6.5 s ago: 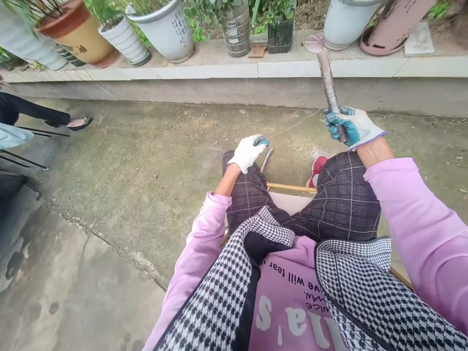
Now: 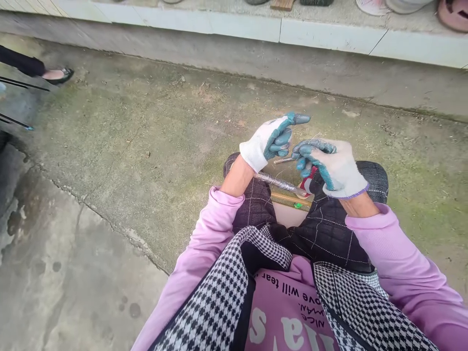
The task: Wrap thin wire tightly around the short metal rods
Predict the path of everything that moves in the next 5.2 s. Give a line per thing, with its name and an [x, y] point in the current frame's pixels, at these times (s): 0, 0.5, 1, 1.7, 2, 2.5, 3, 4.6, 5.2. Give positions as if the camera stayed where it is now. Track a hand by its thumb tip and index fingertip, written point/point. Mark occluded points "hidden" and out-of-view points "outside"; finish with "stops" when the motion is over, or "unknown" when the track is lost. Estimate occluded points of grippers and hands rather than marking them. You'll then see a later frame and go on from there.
left hand: [299, 107]/[304, 120] [324, 105]/[325, 122] [327, 125]/[326, 129] [311, 119]/[300, 124] [310, 128]/[302, 129] [319, 132]/[309, 134] [310, 128]/[309, 128] [319, 129]/[315, 118] [305, 115]/[314, 119]
right hand: [294, 148]/[298, 153] [313, 137]/[314, 134] [312, 143]/[311, 146] [301, 132]/[314, 133] [312, 144]/[313, 138] [312, 148]/[312, 148] [312, 137]/[313, 141] [307, 145]/[313, 141] [312, 141]/[316, 130]

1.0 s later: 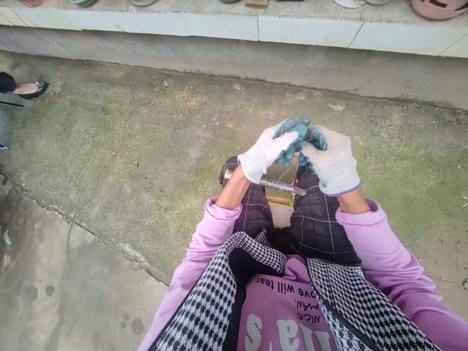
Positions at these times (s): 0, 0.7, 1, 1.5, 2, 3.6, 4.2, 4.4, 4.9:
left hand: [309, 125]/[309, 128] [293, 120]/[284, 125] [294, 129]/[286, 130] [303, 132]/[294, 134] [294, 128]/[293, 129] [301, 130]/[299, 118] [286, 117]/[297, 118] [293, 121]/[300, 118] [280, 111]/[301, 116]
right hand: [297, 143]/[297, 147] [283, 135]/[298, 134] [296, 145]/[298, 139] [298, 149]/[297, 149] [296, 138]/[297, 142] [291, 146]/[298, 142] [296, 143]/[300, 131] [290, 147]/[295, 141] [303, 141]/[308, 141]

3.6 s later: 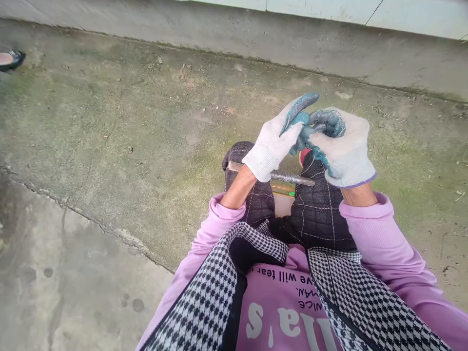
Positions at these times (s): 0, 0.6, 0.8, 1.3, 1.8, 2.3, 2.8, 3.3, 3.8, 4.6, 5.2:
thick stick wound with silver wire: [276, 175] [276, 175] [276, 175] [276, 175] [276, 175] [271, 183] [335, 174] [337, 171] [307, 201] [302, 191] [313, 189]
left hand: [312, 113]/[308, 101] [297, 97]/[306, 101] [304, 101]/[309, 101] [291, 90]/[310, 99] [228, 67]/[268, 74] [240, 72]/[271, 82] [247, 91]/[248, 97] [251, 157]/[247, 158] [262, 168]/[262, 176] [313, 184]/[296, 184] [326, 196]/[298, 194]
right hand: [299, 131]/[307, 127] [306, 126]/[310, 114] [299, 131]/[304, 126] [312, 125]/[317, 126] [296, 153]/[295, 154] [288, 178]/[279, 172] [354, 173]/[342, 168] [353, 168]/[339, 167] [326, 193]/[313, 188] [305, 172]/[294, 171] [311, 178]/[301, 177]

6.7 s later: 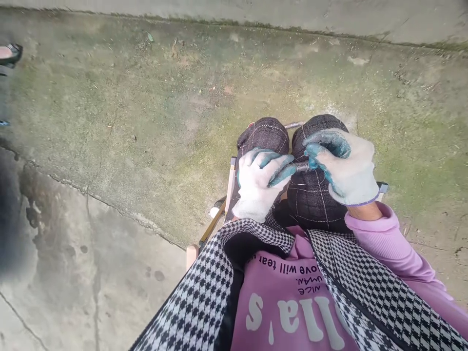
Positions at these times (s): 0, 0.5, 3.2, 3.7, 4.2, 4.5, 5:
thick stick wound with silver wire: [298, 167] [305, 166] [295, 178] stops
left hand: [286, 170]/[290, 159] [289, 159]/[293, 157] unknown
right hand: [308, 151]/[302, 147] [323, 143]/[323, 142] [288, 162]/[285, 163] [274, 166]/[268, 153] [296, 144]/[297, 142] [300, 137]/[299, 139] [291, 152]/[296, 124]

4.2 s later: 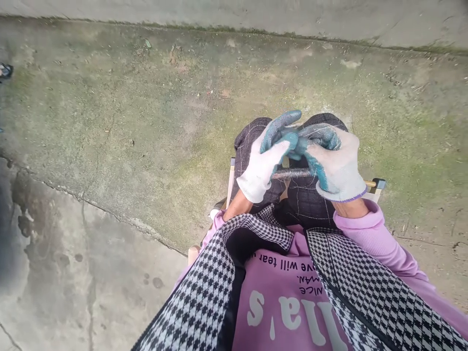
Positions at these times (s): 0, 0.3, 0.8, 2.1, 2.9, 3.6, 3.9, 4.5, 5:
left hand: [296, 129]/[297, 121] [314, 140]/[302, 144] [310, 142]/[302, 141] [311, 150]/[301, 151] [302, 129]/[293, 140] [307, 125]/[294, 139] [307, 122]/[295, 138] [301, 122]/[293, 140] [308, 123]/[296, 138]
right hand: [295, 142]/[296, 140] [299, 136]/[298, 137] [291, 150]/[294, 123] [289, 161]/[281, 139] [300, 146]/[300, 135] [302, 141]/[299, 137] [302, 144]/[298, 138] [298, 143]/[294, 136] [302, 148]/[298, 142]

